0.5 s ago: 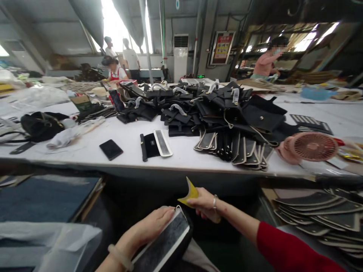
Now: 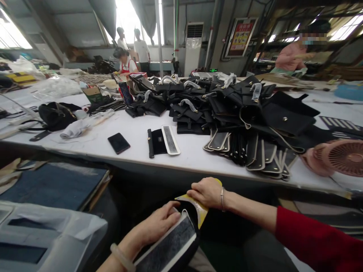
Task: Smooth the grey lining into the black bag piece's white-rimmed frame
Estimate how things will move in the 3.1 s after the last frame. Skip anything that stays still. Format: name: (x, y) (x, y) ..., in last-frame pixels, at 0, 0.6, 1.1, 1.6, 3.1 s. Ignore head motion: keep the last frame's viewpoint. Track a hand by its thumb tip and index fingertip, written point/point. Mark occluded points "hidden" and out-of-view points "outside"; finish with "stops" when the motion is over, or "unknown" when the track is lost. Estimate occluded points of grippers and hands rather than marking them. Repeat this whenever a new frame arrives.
black bag piece with white-rimmed grey lining: (169, 246) (172, 241) (174, 244) (167, 253) (161, 254)
yellow plastic scraper: (199, 206) (193, 206) (194, 211) (194, 221) (207, 227)
left hand: (180, 213)/(182, 205) (181, 213)/(184, 212) (180, 214)/(184, 207) (180, 216)/(184, 220) (185, 216)/(187, 222)
right hand: (188, 193)/(196, 198) (175, 199)/(186, 199) (176, 200)/(187, 202) (178, 205)/(188, 209) (203, 217)/(209, 231)

